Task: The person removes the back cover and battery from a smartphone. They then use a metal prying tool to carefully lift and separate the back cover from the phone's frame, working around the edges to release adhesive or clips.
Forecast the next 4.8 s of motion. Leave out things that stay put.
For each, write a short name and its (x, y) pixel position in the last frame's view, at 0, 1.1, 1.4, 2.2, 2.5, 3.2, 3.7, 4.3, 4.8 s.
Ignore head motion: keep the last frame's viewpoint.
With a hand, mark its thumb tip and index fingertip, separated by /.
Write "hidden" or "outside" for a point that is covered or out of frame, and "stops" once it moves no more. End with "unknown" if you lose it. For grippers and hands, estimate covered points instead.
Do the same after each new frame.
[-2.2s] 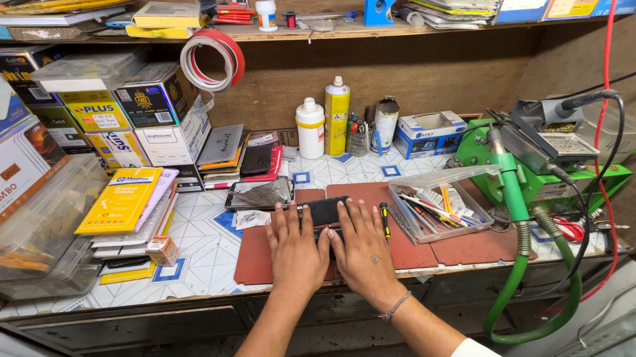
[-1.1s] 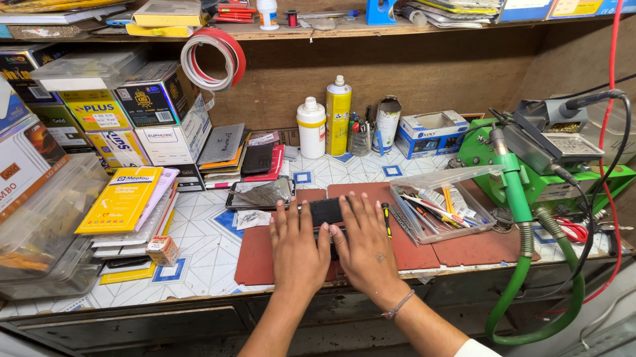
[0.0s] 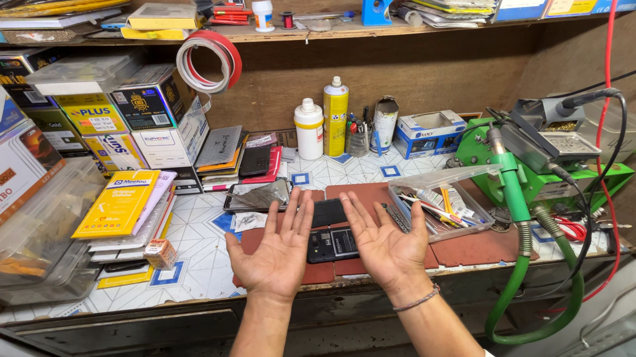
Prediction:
yellow and black screwdriver: (384, 224) (384, 224) (384, 224) (381, 218) (387, 195) stops
left hand: (225, 231)/(277, 199) (324, 239)/(305, 220) (329, 244)/(308, 223) (334, 262)/(313, 226) stops
right hand: (420, 200)/(373, 200) (369, 221)/(368, 205) (394, 214)/(392, 200) (376, 229)/(389, 188) (381, 208)/(397, 170) (377, 210)/(395, 178) (377, 208)/(395, 180) (376, 209)/(392, 181) (379, 209)/(390, 182)

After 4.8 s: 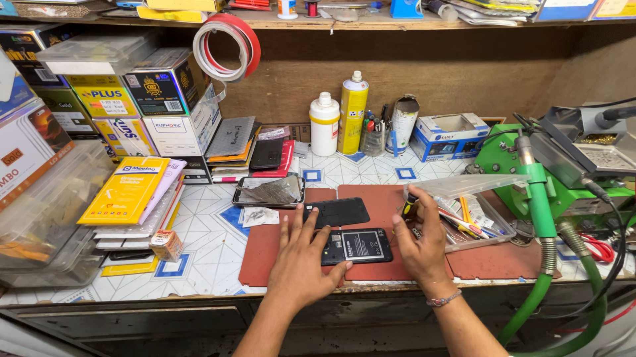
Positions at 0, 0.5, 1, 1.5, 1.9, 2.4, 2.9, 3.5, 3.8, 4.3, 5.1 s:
left hand: (347, 265)/(324, 228) (348, 266)/(325, 227) (346, 251)/(323, 225) stops
right hand: (396, 215)/(410, 188) (394, 218)/(409, 191) (384, 221)/(399, 193) (387, 222)/(405, 189) (390, 219)/(409, 188) (394, 218)/(414, 184) (399, 218)/(419, 182) (404, 215)/(422, 181) (405, 214)/(424, 182) (402, 215)/(419, 183) (394, 218)/(414, 188)

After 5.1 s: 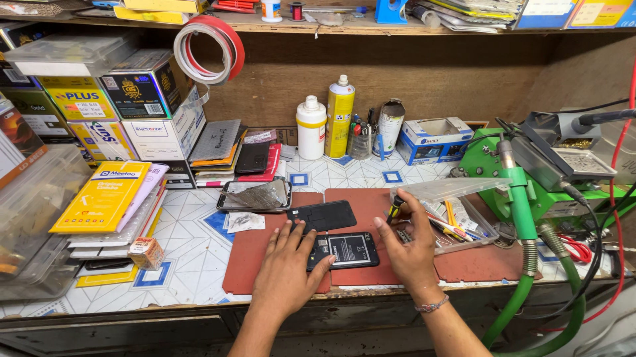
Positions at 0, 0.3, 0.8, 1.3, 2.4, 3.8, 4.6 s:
yellow and black screwdriver: (394, 210) (395, 211) (392, 205) (389, 205) (385, 223) (366, 217) (366, 217)
right hand: (380, 223)/(399, 193) (383, 222)/(402, 185) (377, 225)/(402, 183) (379, 226)/(401, 186) (382, 231)/(384, 199) (368, 255)/(376, 230) (367, 254)/(375, 229)

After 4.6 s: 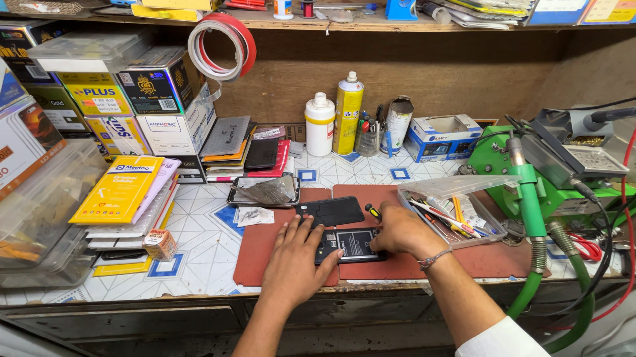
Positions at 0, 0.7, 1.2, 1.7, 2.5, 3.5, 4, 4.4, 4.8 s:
yellow and black screwdriver: (375, 212) (380, 204) (379, 214) (375, 210) (357, 234) (367, 205) stops
black smartphone: (351, 246) (351, 246) (349, 246) (348, 245) (346, 249) (341, 235) (342, 229) (343, 235) (345, 235)
left hand: (340, 253)/(318, 225) (345, 265)/(320, 226) (346, 266)/(320, 229) (346, 264)/(319, 230) (340, 266)/(322, 229) (335, 246)/(315, 238) (326, 233)/(311, 229) (311, 221)/(296, 242) (302, 228)/(308, 241)
right hand: (375, 249)/(383, 224) (382, 225)/(387, 209) (377, 220)/(382, 206) (379, 218)/(380, 200) (357, 241)/(357, 219) (370, 222)/(370, 222) (358, 237)/(364, 224) (360, 230)/(366, 227) (363, 225)/(367, 218)

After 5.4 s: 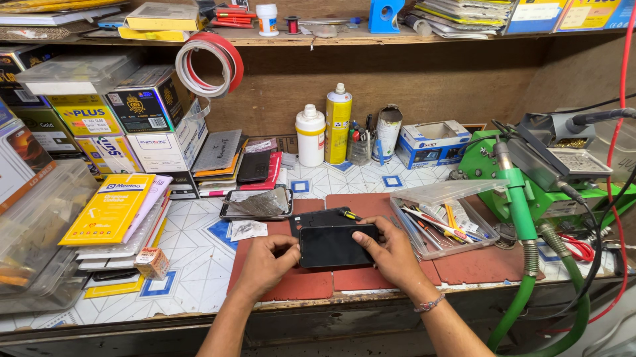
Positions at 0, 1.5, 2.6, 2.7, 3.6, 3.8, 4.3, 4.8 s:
black smartphone: (339, 246) (338, 245) (337, 240) (337, 242) (327, 245) (322, 244) stops
left hand: (299, 249)/(303, 249) (300, 258)/(302, 247) (303, 250)/(301, 242) (302, 251)/(301, 241) (306, 256)/(305, 232) (304, 253)/(301, 229) (309, 258)/(307, 235) (309, 255)/(308, 232)
right hand: (356, 236)/(358, 228) (355, 237)/(358, 229) (349, 256)/(364, 243) (347, 259)/(364, 242) (343, 261)/(354, 218) (346, 260)/(349, 227) (354, 252)/(350, 228) (359, 248)/(363, 242)

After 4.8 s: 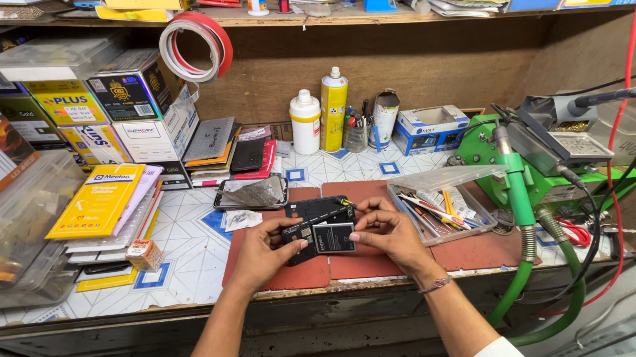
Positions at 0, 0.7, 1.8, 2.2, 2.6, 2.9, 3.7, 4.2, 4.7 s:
black smartphone: (317, 231) (295, 219) (336, 233) (332, 233) (325, 230) (322, 230) stops
Samsung phone battery: (335, 238) (372, 241) stops
left hand: (305, 244)/(302, 221) (268, 220)/(268, 209) (288, 235)/(304, 207) (295, 233)/(299, 203) (295, 229)/(292, 204) (293, 228)/(291, 203) (295, 228)/(292, 203) (295, 227)/(289, 200) (298, 236)/(290, 199)
right hand: (355, 237)/(359, 230) (378, 220)/(375, 216) (366, 220)/(360, 213) (363, 225)/(361, 221) (379, 216)/(374, 206) (383, 224)/(374, 204) (387, 222)/(377, 196) (388, 218)/(386, 194) (386, 198)/(384, 192)

